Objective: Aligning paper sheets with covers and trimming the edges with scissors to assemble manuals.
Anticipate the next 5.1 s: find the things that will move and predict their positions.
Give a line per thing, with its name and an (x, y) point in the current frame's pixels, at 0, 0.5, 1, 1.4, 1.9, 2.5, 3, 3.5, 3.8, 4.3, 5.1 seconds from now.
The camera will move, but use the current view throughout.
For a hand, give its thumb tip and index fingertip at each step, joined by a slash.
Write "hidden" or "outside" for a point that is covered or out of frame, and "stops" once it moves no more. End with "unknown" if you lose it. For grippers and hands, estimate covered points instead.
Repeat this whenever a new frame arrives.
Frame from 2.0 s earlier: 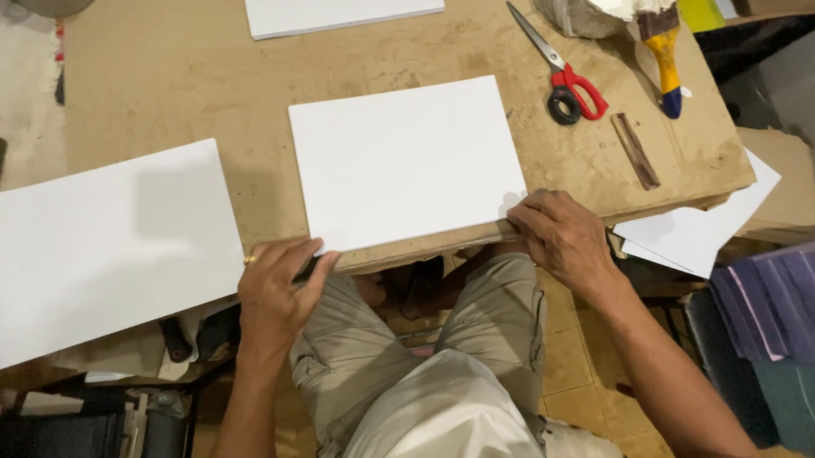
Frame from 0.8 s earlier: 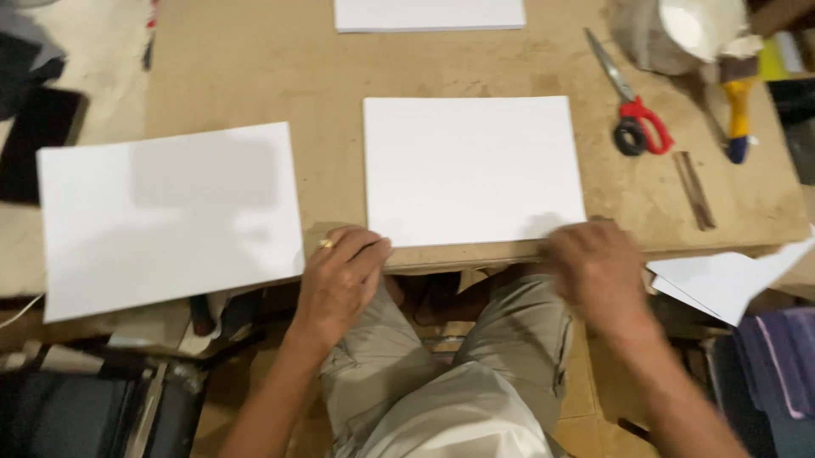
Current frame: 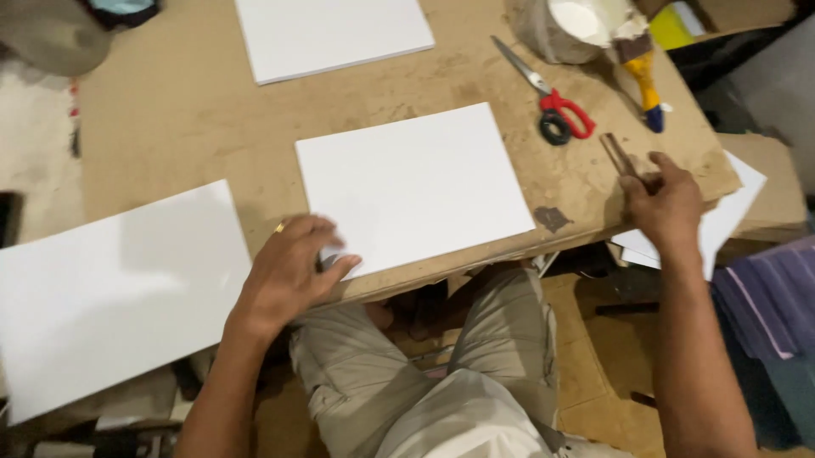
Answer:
white paper manual with punched holes: (413, 190) (411, 191) (403, 191) (405, 193) (403, 192) (407, 194) (413, 190) (420, 189) (420, 189) (424, 185) (479, 142)
red and black scissors: (549, 97) (549, 97) (549, 97) (549, 97) (549, 97) (549, 97) (549, 97) (549, 97) (549, 97) (585, 157) (573, 314)
flat brown wooden folding stick: (624, 163) (413, 260) (531, 232) (381, 271) (328, 300) (466, 239) (341, 273) (619, 172) (644, 163) stops
left hand: (355, 262)/(341, 252) (337, 284)/(332, 200) (336, 282)/(332, 201) (337, 290)/(334, 204) (318, 313)/(329, 200) (338, 287)/(333, 204) (334, 289)/(322, 198) (346, 293)/(372, 285) (412, 297)/(403, 258) (383, 265)/(420, 245) (434, 114)/(417, 144)
right hand: (626, 180)/(648, 156) (426, 281)/(414, 250) (537, 260)/(538, 221) (386, 319)/(372, 272) (361, 343)/(335, 297) (480, 272)/(466, 229) (367, 329)/(347, 274) (634, 178)/(634, 172) (583, 117)/(583, 113) (598, 183)/(594, 170) (557, 341)/(552, 334)

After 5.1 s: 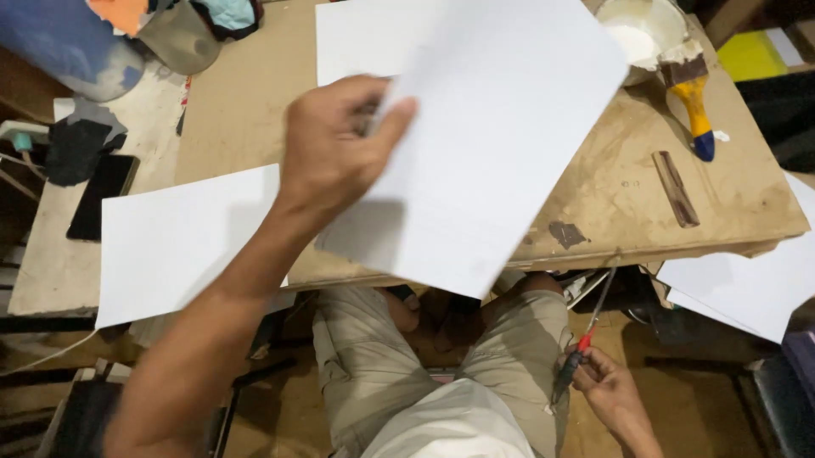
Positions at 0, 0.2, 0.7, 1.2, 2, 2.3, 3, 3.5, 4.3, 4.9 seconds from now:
white paper manual with punched holes: (471, 140) (438, 165) (455, 242) (475, 235) (477, 238) (478, 238) (476, 241) (476, 241) (469, 240) (468, 264)
red and black scissors: (586, 338) (573, 347) (568, 383) (564, 375) (572, 375) (563, 376) (548, 382) (547, 381) (551, 388) (557, 379)
left hand: (411, 104)/(398, 129) (379, 198)/(371, 212) (514, 319)/(486, 315) (554, 305)/(535, 281) (554, 306)/(531, 279) (553, 307)/(533, 283) (556, 307)/(529, 275) (553, 307)/(530, 278) (531, 310)/(519, 294) (497, 320)/(493, 331)
right hand: (564, 363)/(561, 356) (556, 376)/(555, 366) (562, 419)/(543, 421) (563, 412)/(540, 418) (583, 412)/(544, 423) (562, 407)/(541, 428) (529, 410)/(533, 425) (527, 407)/(535, 425) (525, 410)/(541, 436) (537, 405)/(542, 420)

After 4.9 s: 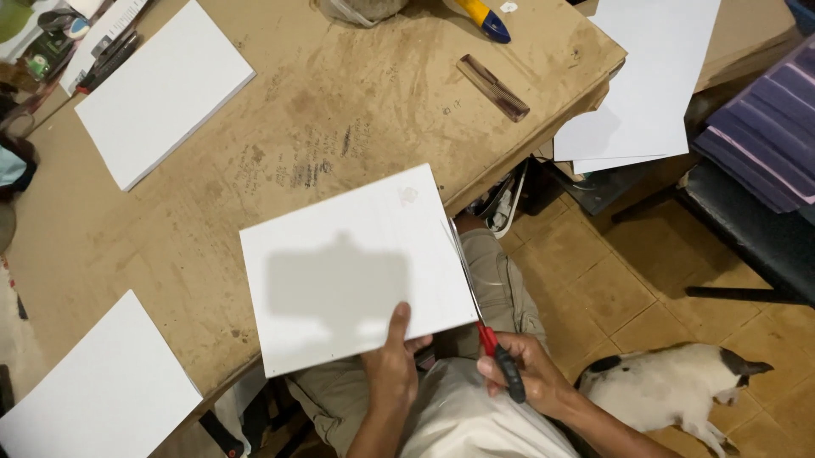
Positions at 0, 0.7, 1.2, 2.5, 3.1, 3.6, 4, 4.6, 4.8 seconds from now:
white paper manual with punched holes: (359, 270) (361, 268) (367, 290) (373, 307) (373, 306) (378, 323) (374, 324) (306, 251) (307, 249)
red and black scissors: (485, 331) (512, 363) (493, 344) (496, 345) (505, 362) (492, 329) (490, 331) (502, 319) (485, 340)
left hand: (407, 308)/(416, 316) (409, 300)/(413, 295) (414, 326)/(412, 319) (423, 346)/(406, 329) (422, 347)/(400, 325) (426, 367)/(394, 348) (419, 372)/(394, 350) (243, 383)/(277, 348) (363, 343)/(370, 346)
right hand: (479, 366)/(492, 374) (522, 402)/(525, 422) (485, 376)/(499, 386) (482, 374)/(490, 378) (503, 396)/(515, 408) (478, 358)/(486, 366) (475, 372)/(484, 377) (492, 351)/(510, 362) (486, 378)/(499, 381)

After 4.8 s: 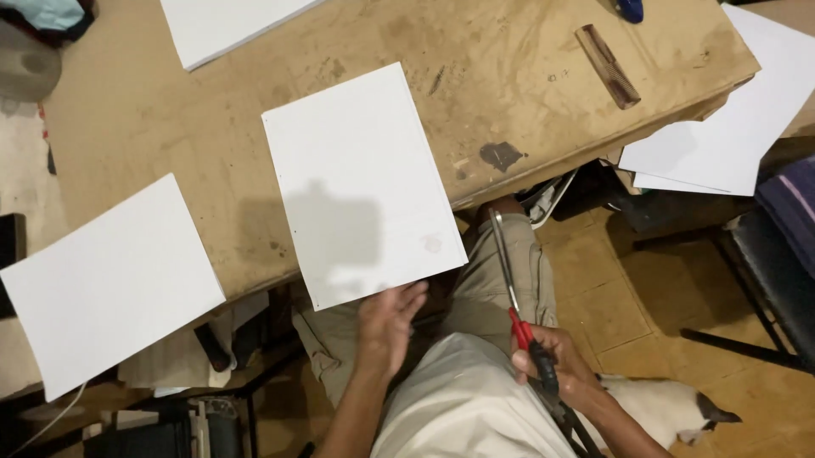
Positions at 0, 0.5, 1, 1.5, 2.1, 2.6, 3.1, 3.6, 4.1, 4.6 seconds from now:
white paper manual with punched holes: (363, 184) (367, 186) (370, 193) (371, 194) (390, 225) (390, 225) (389, 229) (391, 247) (386, 272) (390, 289)
red and black scissors: (517, 321) (494, 320) (493, 328) (497, 335) (500, 327) (500, 329) (494, 333) (503, 339) (502, 367) (492, 346)
left hand: (394, 292)/(400, 297) (450, 260)/(438, 245) (451, 267)/(435, 251) (452, 269)/(440, 256) (421, 305)/(399, 286) (423, 304)/(420, 298) (396, 318)/(375, 289) (404, 332)/(392, 314) (396, 360)/(379, 342) (397, 378)/(382, 352)
right hand: (511, 356)/(520, 363) (502, 355)/(496, 365) (493, 365)/(499, 379) (489, 371)/(510, 388) (495, 356)/(501, 378) (488, 360)/(514, 381) (478, 359)/(504, 380) (489, 365)/(501, 382) (497, 394)/(505, 408) (481, 373)/(490, 389)

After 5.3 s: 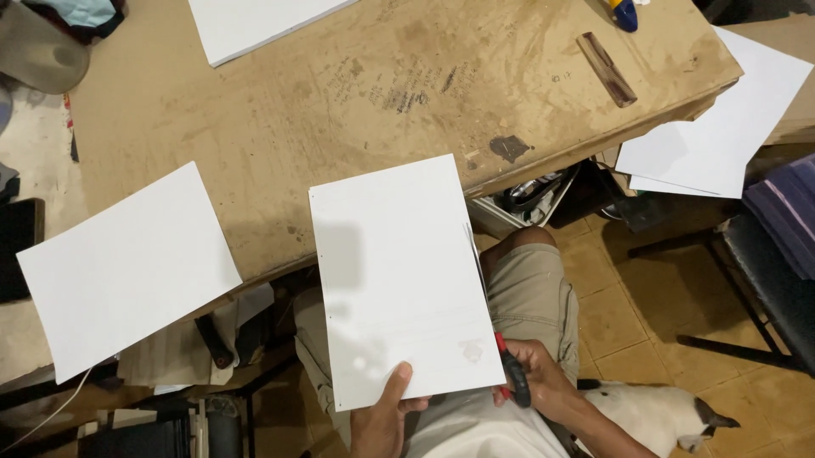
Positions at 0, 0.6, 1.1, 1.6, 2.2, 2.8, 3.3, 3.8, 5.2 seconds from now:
white paper manual with punched holes: (404, 281) (404, 306) hidden hidden (369, 197) (388, 194) (383, 199) (384, 201) (390, 206)
red and black scissors: (499, 340) (484, 320) (485, 310) (504, 304) (518, 317) (524, 314) (520, 323) (509, 301) (508, 302)
left hand: (408, 370)/(377, 333) (405, 388)/(409, 391) unknown
right hand: (489, 370)/(489, 379) (469, 354)/(470, 357) (481, 346)/(498, 354) (485, 328)/(497, 344) (508, 345)/(517, 361) (530, 346)/(522, 368) (532, 352)/(517, 369) (512, 327)/(511, 346) (504, 335)/(509, 349)

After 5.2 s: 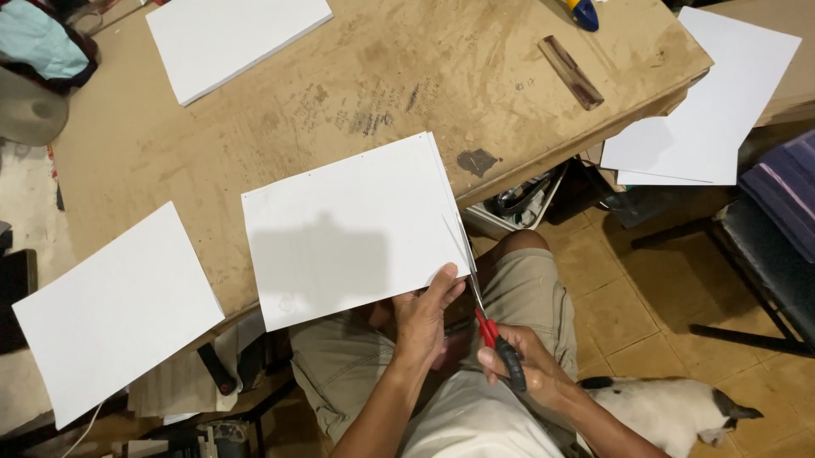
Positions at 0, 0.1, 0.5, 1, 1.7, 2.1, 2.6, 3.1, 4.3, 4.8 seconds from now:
white paper manual with punched holes: (359, 232) (358, 233) (357, 232) (355, 230) (373, 268) (375, 270) (379, 292) (379, 292) (292, 215) (292, 215)
red and black scissors: (484, 321) (483, 321) (486, 325) (485, 325) (492, 325) (496, 335) (493, 318) (496, 319) hidden hidden
left hand: (452, 267)/(430, 248) (451, 267)/(430, 249) (451, 267)/(431, 250) (416, 272)/(419, 269) (420, 310)/(412, 303) (420, 315)/(410, 304) (424, 341)/(430, 339) (424, 343)/(416, 324) (267, 433)/(283, 420) outside
right hand: (480, 355)/(488, 368) (477, 355)/(490, 368) (478, 359)/(504, 371) (481, 360)/(497, 377) (479, 354)/(503, 368) (482, 365)/(500, 381) (486, 356)/(496, 360) (482, 350)/(489, 361) unknown

